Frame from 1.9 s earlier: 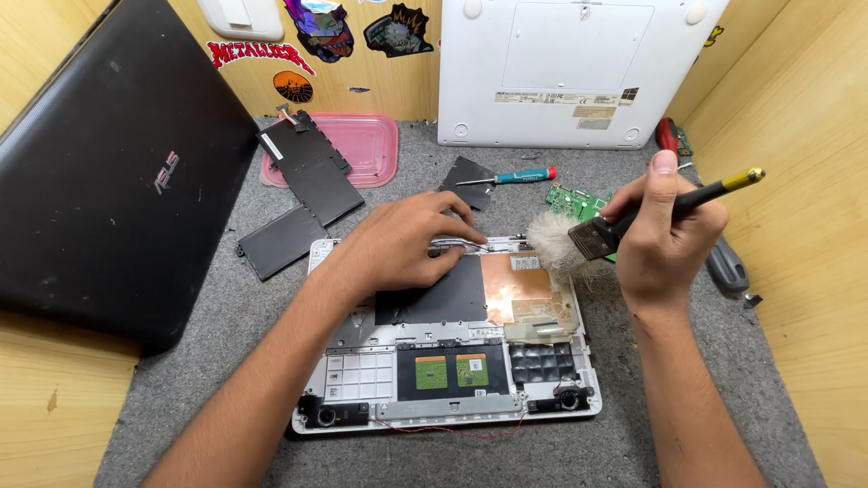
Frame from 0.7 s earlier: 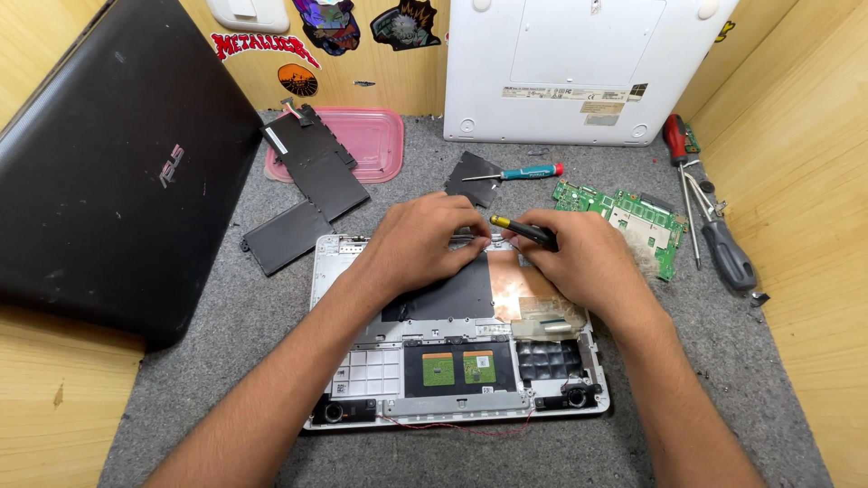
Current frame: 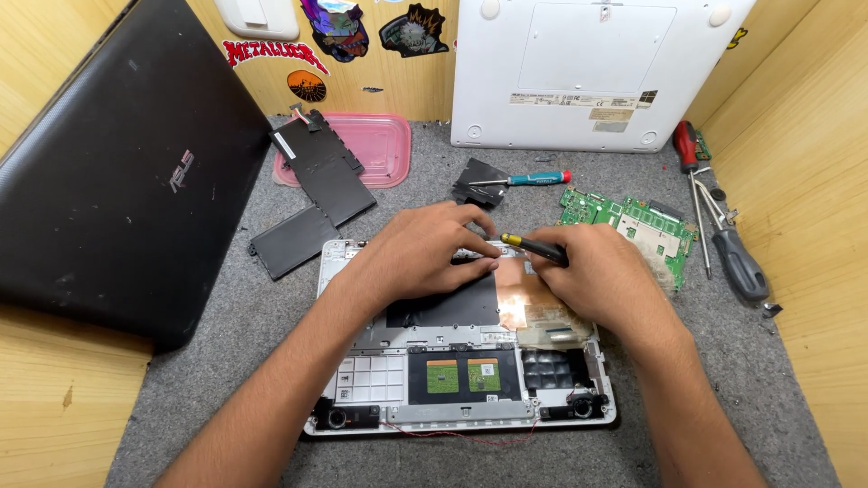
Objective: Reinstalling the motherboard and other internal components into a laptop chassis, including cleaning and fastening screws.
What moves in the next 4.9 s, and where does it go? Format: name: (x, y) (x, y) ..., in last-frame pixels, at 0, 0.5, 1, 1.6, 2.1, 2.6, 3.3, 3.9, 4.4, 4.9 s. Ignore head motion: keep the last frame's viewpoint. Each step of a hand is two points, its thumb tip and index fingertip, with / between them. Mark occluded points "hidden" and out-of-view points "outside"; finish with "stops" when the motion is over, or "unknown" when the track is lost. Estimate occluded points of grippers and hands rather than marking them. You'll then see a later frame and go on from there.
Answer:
fluffy brush with black and yellow handle: (562, 255) (558, 247) (559, 251) (566, 251) (571, 261) (573, 265) (556, 264) (583, 252) (568, 252) (586, 235)
left hand: (490, 264)/(495, 258) (488, 263)/(495, 255) (484, 243)/(484, 248) (474, 239)/(470, 246) (470, 255)/(447, 247) (494, 273)/(492, 245) (523, 295)/(511, 248) (511, 261)/(507, 253) (493, 240)/(500, 231) (446, 296)/(458, 240)
right hand: (540, 263)/(530, 263) (528, 256)/(529, 245) (531, 261)/(526, 242) (547, 260)/(540, 250) (544, 270)/(542, 261) (540, 283)/(543, 271) (517, 271)/(515, 265) (545, 248)/(533, 251) (536, 252)/(526, 252) (641, 191)/(562, 226)

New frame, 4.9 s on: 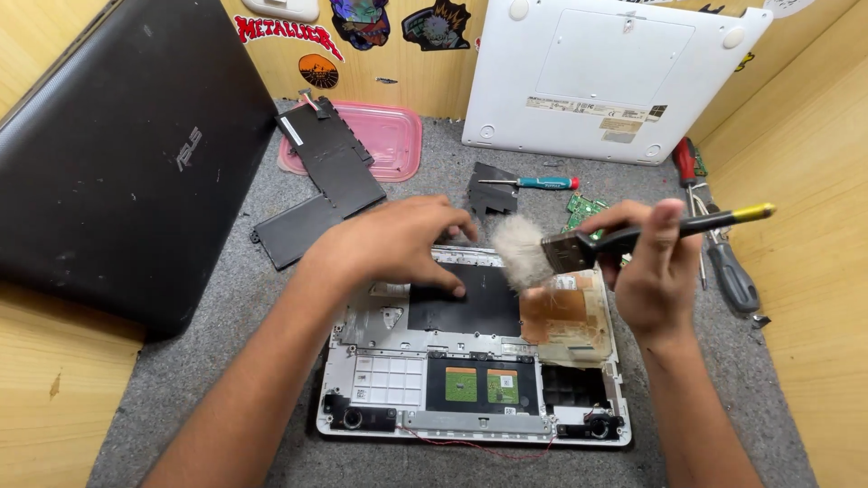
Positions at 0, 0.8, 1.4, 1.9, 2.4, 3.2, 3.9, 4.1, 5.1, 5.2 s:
fluffy brush with black and yellow handle: (610, 244) (532, 264) (513, 270) (532, 275) (468, 262) (280, 295) (274, 329) (255, 282) (594, 199) (646, 241)
left hand: (458, 297)/(471, 242) (458, 352)/(470, 246) (459, 350)/(473, 246) (458, 348)/(470, 249) (347, 202)/(334, 221) (366, 244)/(352, 214) (357, 265)/(361, 213) (358, 258)/(366, 223) (352, 268)/(359, 225) (350, 267)/(358, 224)
right hand: (674, 205)/(583, 235) (543, 228)/(533, 267) (531, 233)/(502, 250) (565, 221)/(531, 259) (523, 251)/(511, 253) (378, 282)/(392, 284) (375, 278)/(412, 316) (357, 252)/(368, 257) (627, 164)/(656, 235) (642, 220)/(682, 235)

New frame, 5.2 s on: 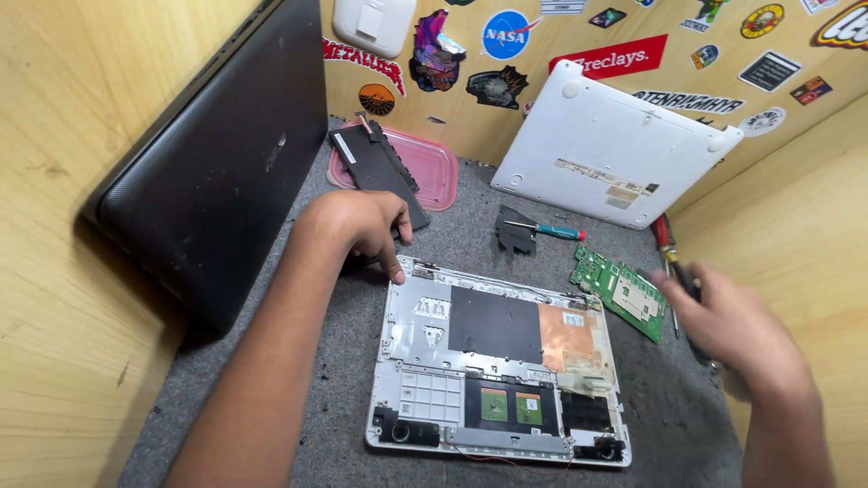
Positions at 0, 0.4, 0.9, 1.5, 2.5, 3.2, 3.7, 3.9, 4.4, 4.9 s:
fluffy brush with black and yellow handle: (692, 293) (699, 332) (671, 212) (647, 230) stops
green motherboard: (621, 291) (621, 291) (621, 291) (623, 292) (670, 277) (656, 319) (655, 317) (653, 400) (625, 419) (602, 375)
right hand: (654, 274)/(676, 290) (671, 279)/(656, 278) (700, 163)/(691, 159) (618, 324)/(633, 275) (716, 289)/(692, 315) (704, 336)/(672, 337) (670, 351)/(669, 312) (673, 426)/(700, 431) (664, 428)/(691, 462) (653, 401)/(646, 409)

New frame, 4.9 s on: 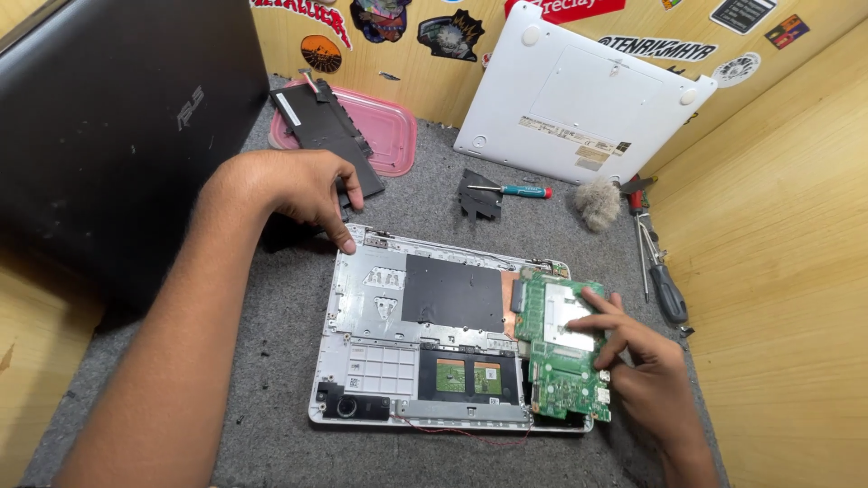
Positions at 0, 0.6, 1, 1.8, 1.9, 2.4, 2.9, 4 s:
green motherboard: (564, 342) (550, 343) (548, 340) (555, 342) (560, 342) (575, 322) (578, 318) (572, 326)
left hand: (351, 256)/(355, 216) (352, 255)/(356, 214) (350, 254)/(354, 215) (553, 442)/(580, 346) (556, 440)/(582, 348) (603, 372)/(610, 345) (612, 368)/(612, 336) (596, 399)/(600, 352)
right hand: (615, 366)/(606, 375) (553, 376)/(547, 332) (544, 367)/(552, 320) (603, 364)/(599, 333) (606, 366)/(602, 334) (586, 376)/(584, 352) (569, 350)/(568, 331) (561, 362)/(596, 339)

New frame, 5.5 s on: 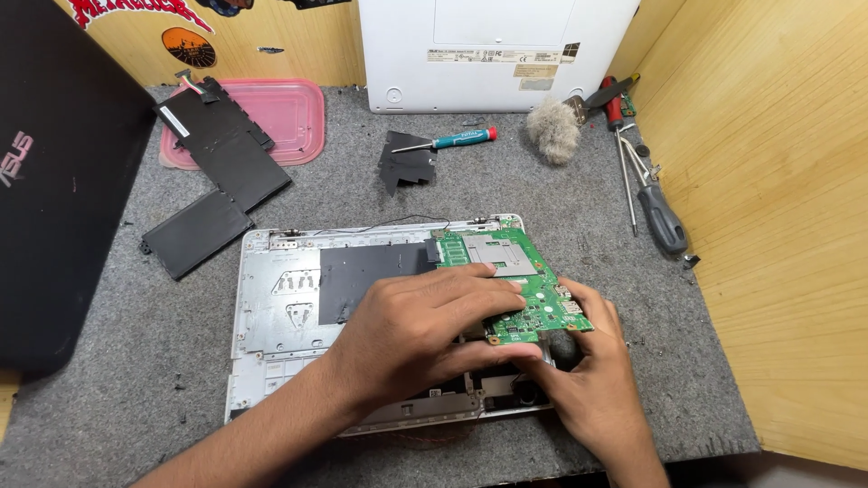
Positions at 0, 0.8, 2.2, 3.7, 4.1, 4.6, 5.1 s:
green motherboard: (513, 286) (512, 289) (509, 291) (508, 297) (509, 297) (490, 289) (496, 299)
left hand: (530, 352)/(515, 307) (503, 359)/(519, 322) (499, 361)/(501, 331) (504, 330)/(494, 320) (503, 318)/(486, 316) (509, 314)/(491, 308) (486, 325)/(481, 294)
right hand: (513, 346)/(531, 295) (523, 327)/(519, 309) (532, 324)/(517, 322) (523, 344)/(563, 279) (562, 369)/(539, 294) (574, 351)/(526, 316) (579, 349)/(522, 320)

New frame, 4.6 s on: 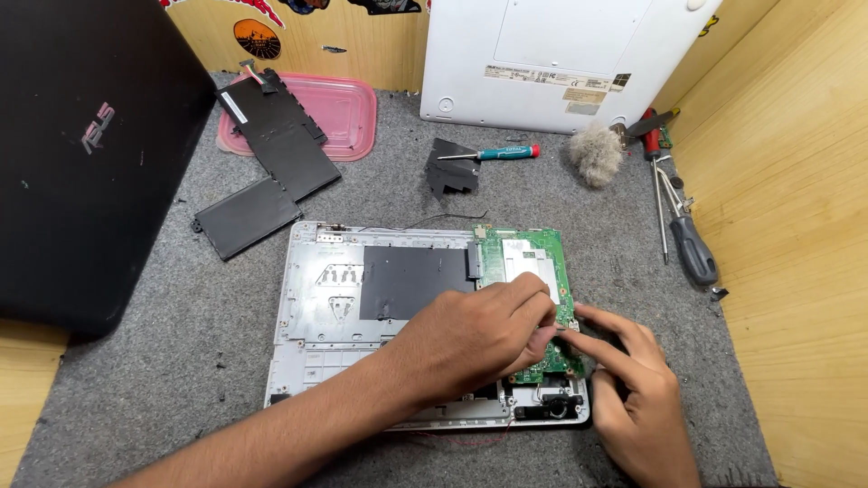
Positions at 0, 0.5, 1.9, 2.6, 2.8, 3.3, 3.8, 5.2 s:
green motherboard: (529, 302) (534, 312) (538, 322) (539, 325) (540, 319) (540, 324) stops
red-handled screwdriver: (654, 160) (654, 160) (654, 160) (654, 160) (654, 160) (654, 160) (653, 158) outside
left hand: (551, 328)/(533, 320) (524, 336)/(522, 305) (522, 384)/(529, 276) (537, 365)/(526, 281) (539, 356)/(533, 272) (547, 361)/(535, 332) (532, 353)/(534, 323) (538, 360)/(552, 320)
right hand: (605, 371)/(561, 332) (611, 369)/(558, 335) (607, 366)/(561, 325) (603, 375)/(557, 318) (606, 357)/(584, 301) (707, 277)/(697, 256) (615, 202)/(642, 207) outside

